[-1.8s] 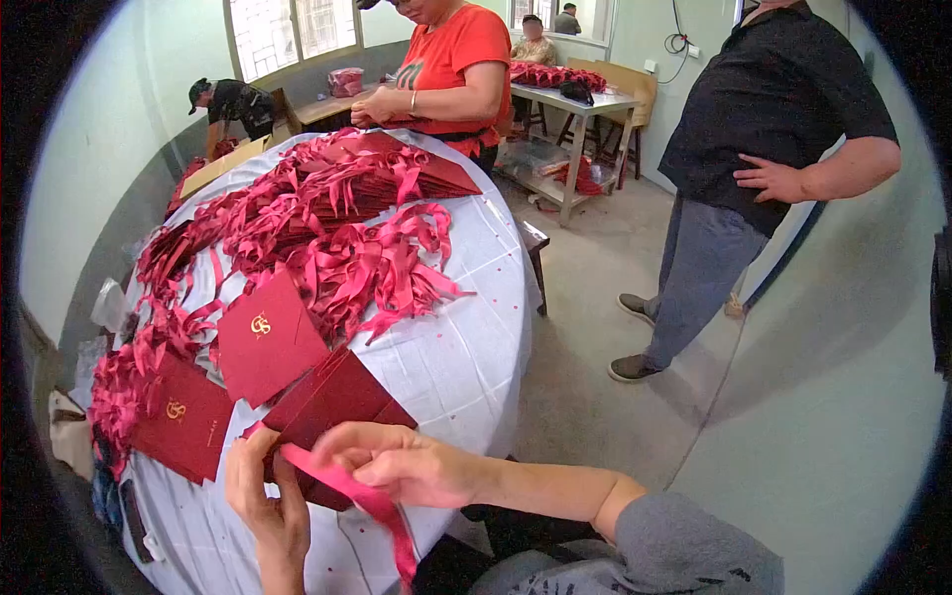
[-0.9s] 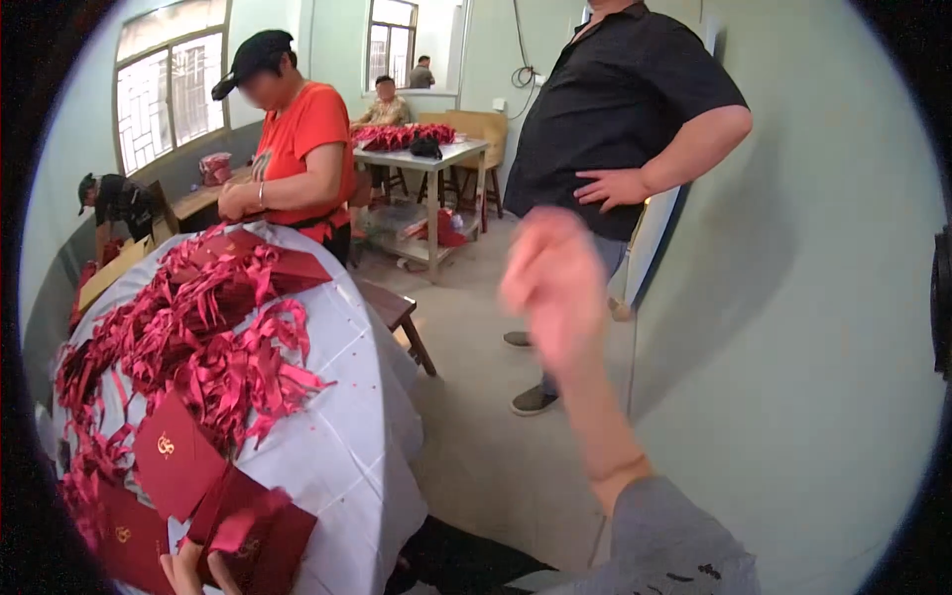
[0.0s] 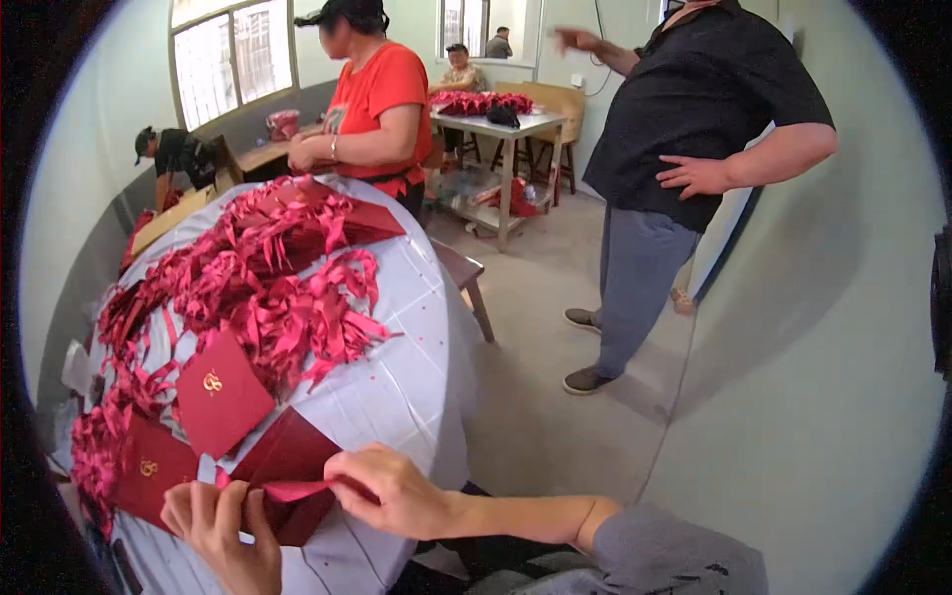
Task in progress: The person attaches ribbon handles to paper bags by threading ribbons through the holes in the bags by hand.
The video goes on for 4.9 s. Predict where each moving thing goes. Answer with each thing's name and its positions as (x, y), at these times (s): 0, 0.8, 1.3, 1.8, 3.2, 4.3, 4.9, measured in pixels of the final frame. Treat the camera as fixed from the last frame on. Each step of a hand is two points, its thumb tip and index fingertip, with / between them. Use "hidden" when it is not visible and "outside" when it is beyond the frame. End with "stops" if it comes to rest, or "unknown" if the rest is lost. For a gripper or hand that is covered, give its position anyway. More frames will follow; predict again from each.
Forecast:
red paper bag with gold logo: (286, 473) (274, 461) (266, 469) (275, 479) (289, 471) (303, 489) (307, 474)
pink satin ribbon: (295, 489) (322, 473) (331, 470) (327, 457) (298, 482) (327, 484) (325, 453)
left hand: (246, 502)/(235, 497) (239, 484)/(236, 453) (247, 462)/(240, 448) (250, 434)/(251, 420) (255, 424)/(265, 410) (276, 445)/(276, 421) (281, 447)/(262, 419)
right hand: (334, 489)/(332, 477) (433, 454)/(429, 444) (438, 422)/(427, 409) (455, 393)/(436, 381) (298, 426)/(299, 418) (297, 424)/(295, 403) (310, 428)/(296, 409)

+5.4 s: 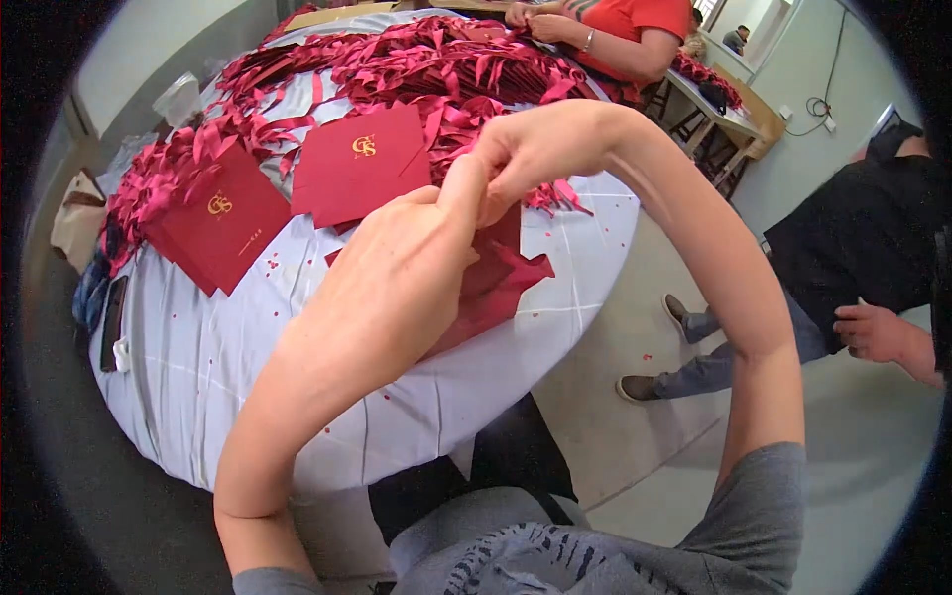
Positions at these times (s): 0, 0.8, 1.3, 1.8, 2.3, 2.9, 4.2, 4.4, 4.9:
red paper bag with gold logo: (479, 286) (466, 286) (469, 294) (443, 291) (442, 292) (427, 310) (419, 331) (428, 332) (428, 340)
pink satin ribbon: (513, 280) (479, 273) (474, 270) (443, 293) (452, 267) (424, 258) (380, 278) (391, 274) (385, 284)
left hand: (462, 253)/(471, 209) (459, 244)/(463, 209) (457, 250)/(465, 219) (368, 180)/(333, 198) (415, 211)/(408, 213) (370, 169)/(387, 193) (376, 285)/(349, 231) (385, 294)/(361, 247) (391, 302)/(376, 266)
right hand: (477, 224)/(472, 226) (459, 132)/(453, 147) (518, 148)/(457, 181) (493, 195)/(480, 208) (485, 191)/(491, 212) (469, 192)/(468, 210) (352, 249)/(378, 250) (357, 235)/(365, 245) (350, 240)/(350, 239)

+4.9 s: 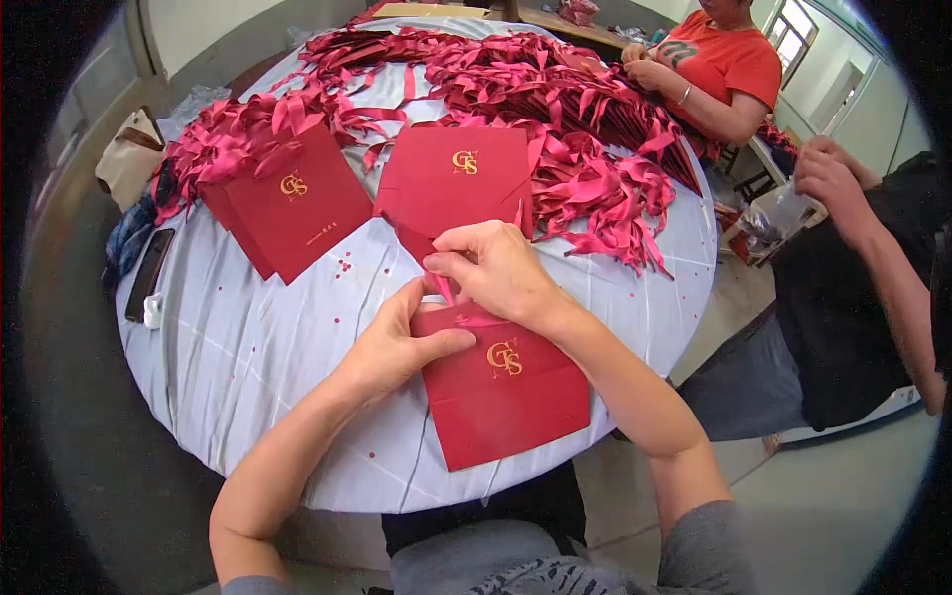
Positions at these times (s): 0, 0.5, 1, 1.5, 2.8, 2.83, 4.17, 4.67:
red paper bag with gold logo: (501, 381) (500, 384) (473, 340) (448, 364) (473, 391) (476, 393) (467, 378) (465, 379)
pink satin ribbon: (464, 312) (460, 314) (446, 275) (421, 299) (451, 331) (453, 333) (438, 316) (450, 310)
left hand: (472, 336)/(459, 292) (473, 334)/(462, 298) (404, 258)/(425, 261) (379, 237)/(389, 233) (426, 273)/(434, 264) (429, 276)/(435, 265) (422, 297)/(422, 295) (426, 320)/(418, 305)
right hand: (437, 259)/(435, 257) (436, 253)/(437, 249) (465, 218)/(470, 259) (438, 261)/(430, 250) (436, 250)/(424, 246) (436, 249)/(425, 245) (581, 196)/(569, 187) (546, 196)/(568, 191)

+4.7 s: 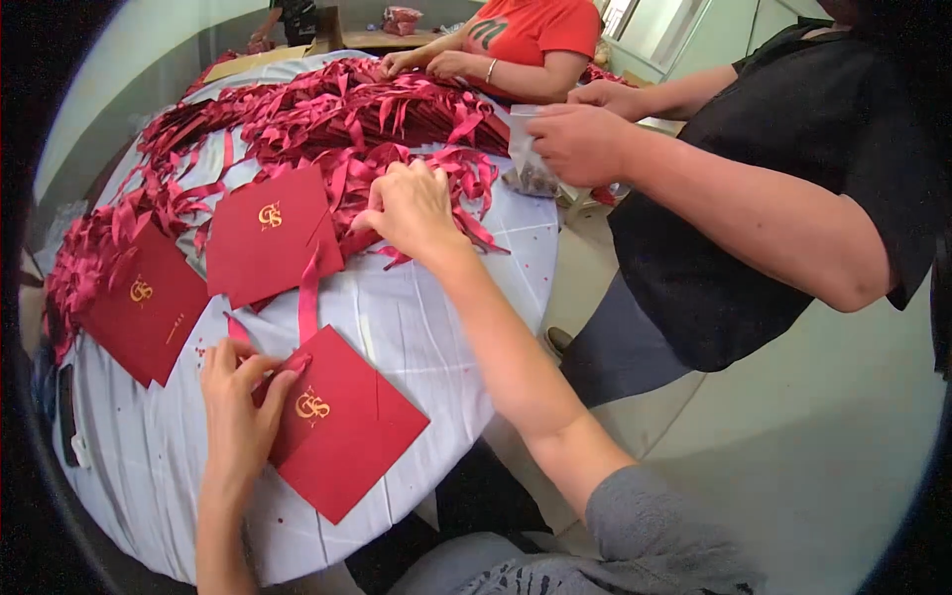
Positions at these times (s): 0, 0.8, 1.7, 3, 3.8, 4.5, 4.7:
red paper bag with gold logo: (336, 421) (318, 388) (233, 414) (286, 356) (317, 349) (330, 382) (332, 385)
pink satin ribbon: (297, 361) (253, 340) (178, 304) (212, 294) (285, 254) (263, 304) (264, 306)
pink satin ribbon: hidden (370, 124) (358, 377) (401, 343) (419, 345) (357, 347) (350, 356)
left hand: (280, 379)/(268, 367) (239, 346)/(245, 344) (179, 347)/(224, 303) (219, 351)/(211, 341) (244, 331)/(248, 308) (263, 345)/(270, 330) (264, 347)/(273, 330)
right hand: (357, 219)/(377, 207) (359, 100)/(377, 118) (275, 329)/(284, 349) (340, 284)/(341, 271) (386, 259)/(379, 250) (321, 339)/(323, 331) (314, 347)/(320, 342)

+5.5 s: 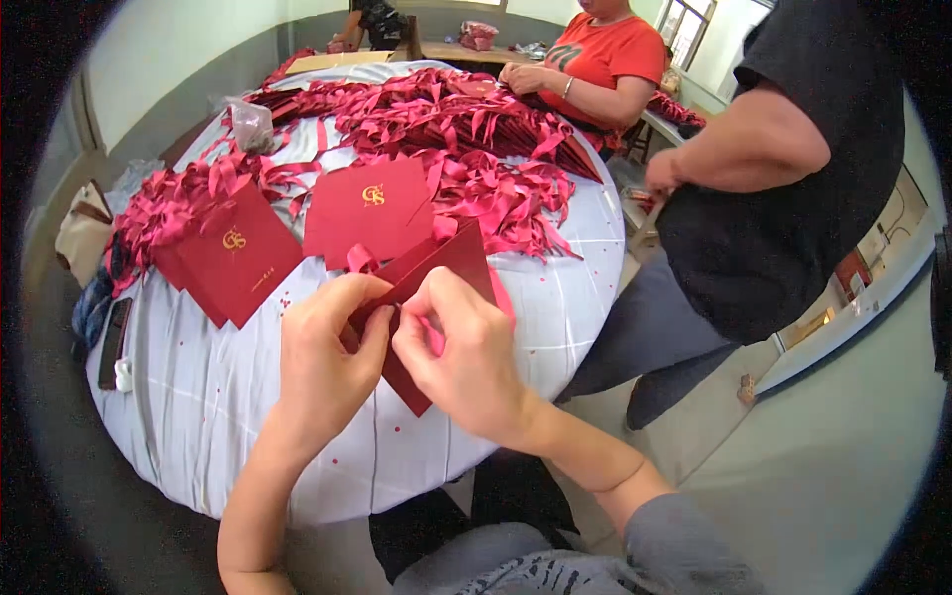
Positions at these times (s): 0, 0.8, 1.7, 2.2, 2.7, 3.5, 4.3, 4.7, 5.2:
red paper bag with gold logo: (431, 305) (459, 291) (438, 325) (445, 315) (444, 323) (444, 326) (468, 311) (441, 315) (456, 327)
pink satin ribbon: (361, 260) (369, 262) (369, 253) (364, 246) (367, 244) (377, 261) (386, 256) (391, 254) hidden
pink satin ribbon: (498, 300) (519, 313) (479, 357) (480, 360) (480, 357) (480, 366) (480, 310) (436, 307) (484, 335)
left hand: (381, 310)/(379, 295) (379, 313)/(387, 296) (383, 325)/(367, 295) (376, 318)/(364, 293) (384, 314)/(373, 297) (391, 322)/(382, 309) (426, 319)/(441, 285) (417, 318)/(421, 291) (421, 325)/(430, 291)
right hand: (409, 316)/(425, 307) (404, 309)/(417, 297) (402, 297)/(419, 300) (388, 300)/(388, 288) (390, 270)/(392, 270) (393, 303)/(398, 292) (372, 188)/(378, 189) (453, 322)/(470, 301) (396, 258)/(428, 252)

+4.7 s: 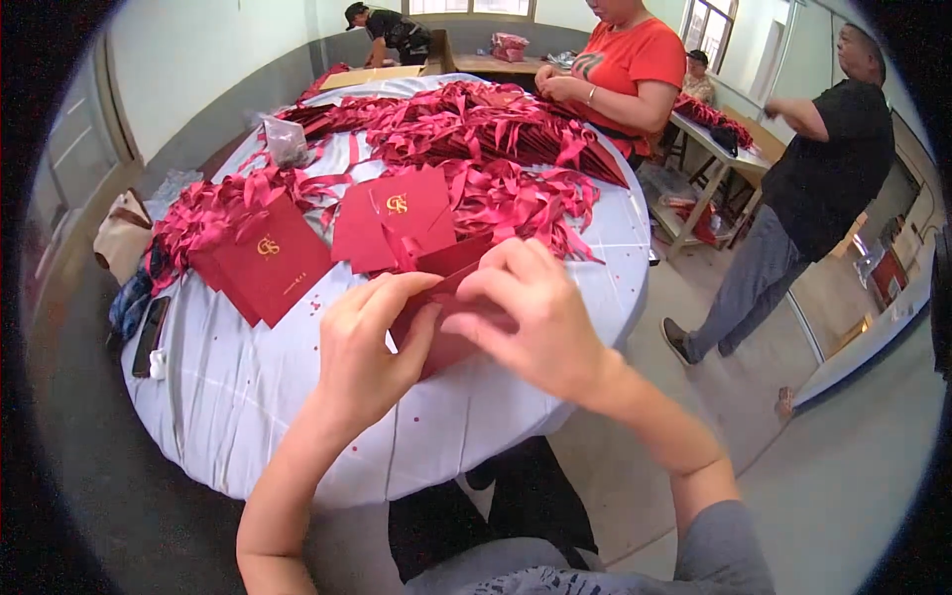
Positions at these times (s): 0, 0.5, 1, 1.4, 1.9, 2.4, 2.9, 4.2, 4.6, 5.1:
red paper bag with gold logo: (451, 309) (465, 321) (474, 303) (445, 314) (461, 304) (488, 301) (454, 314) (439, 329) (437, 334) (447, 337)
pink satin ribbon: (446, 302) (490, 329) (440, 271) (463, 315) (502, 328) (529, 334) (485, 331) (457, 336) (457, 343) (493, 315)
left hand: (429, 312)/(431, 287) (432, 319)/(440, 287) (447, 307)/(450, 285) (426, 295)/(425, 272) (423, 284)/(415, 279) (454, 270)/(456, 254) (417, 259)/(415, 237) (436, 276)/(446, 258) (434, 282)/(443, 263) (443, 301)/(454, 269)
right hand: (462, 317)/(477, 296) (407, 255)/(440, 251) (382, 191)/(403, 196) (446, 265)/(468, 258) (571, 355)/(571, 349) (587, 361)/(585, 348) (579, 338)/(571, 316) (484, 277)/(493, 266) (480, 284)/(489, 277) (480, 295)/(492, 289)

